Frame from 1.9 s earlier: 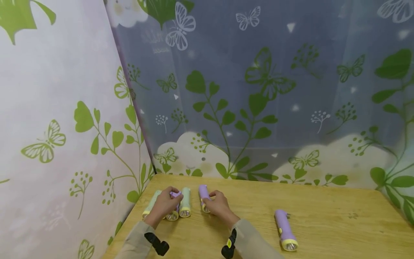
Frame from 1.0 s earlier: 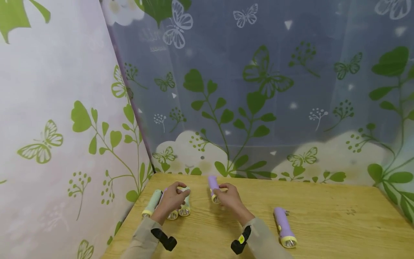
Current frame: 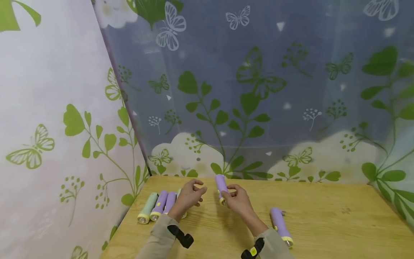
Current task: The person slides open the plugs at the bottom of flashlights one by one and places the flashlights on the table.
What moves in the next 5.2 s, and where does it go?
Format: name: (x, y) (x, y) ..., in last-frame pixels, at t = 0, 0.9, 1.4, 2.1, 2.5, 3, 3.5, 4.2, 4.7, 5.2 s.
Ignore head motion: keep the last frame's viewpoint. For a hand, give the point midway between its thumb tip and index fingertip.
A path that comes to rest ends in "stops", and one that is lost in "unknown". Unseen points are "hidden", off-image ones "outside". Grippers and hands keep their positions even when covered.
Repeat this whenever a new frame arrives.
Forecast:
purple flashlight with yellow rim: (222, 189) (226, 192) (230, 192) (232, 193) (233, 193) (234, 194) (234, 195) (234, 197) stops
left hand: (205, 182) (220, 173) (223, 173) (226, 174) (227, 173) (227, 174) (227, 175) (229, 178) stops
right hand: (223, 186) (228, 189) (231, 189) (233, 190) (235, 190) (235, 191) (234, 192) (234, 194) (236, 196) (236, 197)

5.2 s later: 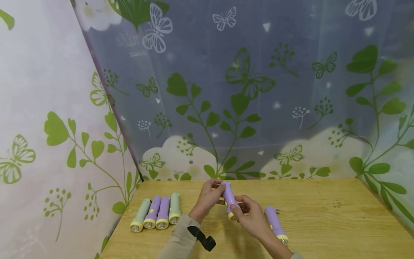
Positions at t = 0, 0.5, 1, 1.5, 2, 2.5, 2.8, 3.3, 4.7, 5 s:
purple flashlight with yellow rim: (230, 200) (230, 201) (231, 201) (231, 202) (231, 203) (236, 206) (240, 211) (246, 216) (252, 222) (252, 222)
left hand: (224, 181) (225, 181) (225, 181) (226, 181) (228, 183) (236, 189) (239, 193) (243, 201) (248, 207) (249, 206)
right hand: (230, 199) (230, 199) (230, 200) (231, 200) (230, 202) (236, 205) (239, 209) (245, 219) (248, 227) (250, 227)

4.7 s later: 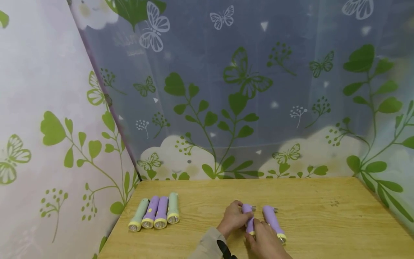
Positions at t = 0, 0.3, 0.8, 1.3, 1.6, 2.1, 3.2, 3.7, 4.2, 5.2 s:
left hand: (246, 206) (247, 205) (246, 205) (241, 200) (235, 195) (215, 186) (176, 191) (173, 194) (176, 196) (179, 195)
right hand: (247, 226) (248, 226) (249, 224) (251, 212) (249, 208) (239, 208) (223, 220) (224, 222) (224, 223) (227, 218)

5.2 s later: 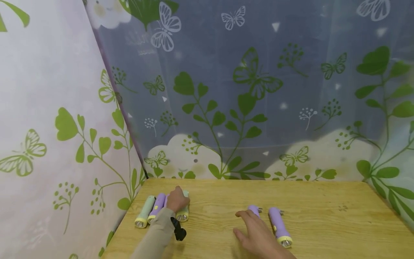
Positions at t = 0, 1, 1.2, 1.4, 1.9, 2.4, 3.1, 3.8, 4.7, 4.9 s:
mint green flashlight with yellow rim: (184, 206) (190, 203) (194, 203) (195, 201) (201, 202) (208, 205) (220, 209) (224, 207) stops
left hand: (185, 193) (194, 187) (196, 187) (197, 186) (202, 188) (209, 190) (221, 193) (225, 191) stops
right hand: (233, 219) (242, 202) (241, 198) (242, 195) (242, 188) (238, 186) (230, 184) (224, 185) stops

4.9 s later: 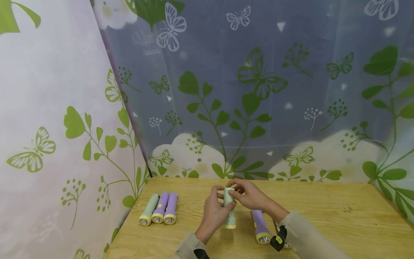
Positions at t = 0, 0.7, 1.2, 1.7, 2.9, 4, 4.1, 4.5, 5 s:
mint green flashlight with yellow rim: (230, 207) (230, 208) (229, 207) (229, 208) (227, 204) (228, 209) (228, 210) (229, 214) (229, 218)
left hand: (230, 191) (229, 193) (228, 191) (228, 191) (226, 188) (228, 193) (228, 194) (228, 198) (228, 202)
right hand: (227, 187) (227, 188) (227, 187) (228, 188) (233, 198) (230, 219) (230, 219) (231, 223) (233, 227)

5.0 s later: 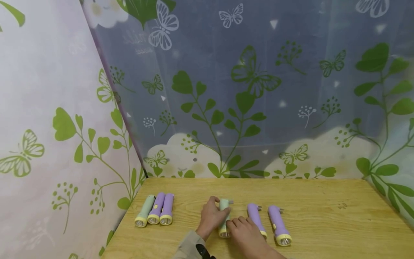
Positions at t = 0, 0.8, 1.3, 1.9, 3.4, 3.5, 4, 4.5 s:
left hand: (224, 201) (226, 204) (228, 204) (228, 204) (209, 190) (207, 190) (200, 191) (191, 191)
right hand: (229, 226) (232, 226) (234, 227) (232, 228) (241, 196) (242, 196) (244, 199) (243, 203)

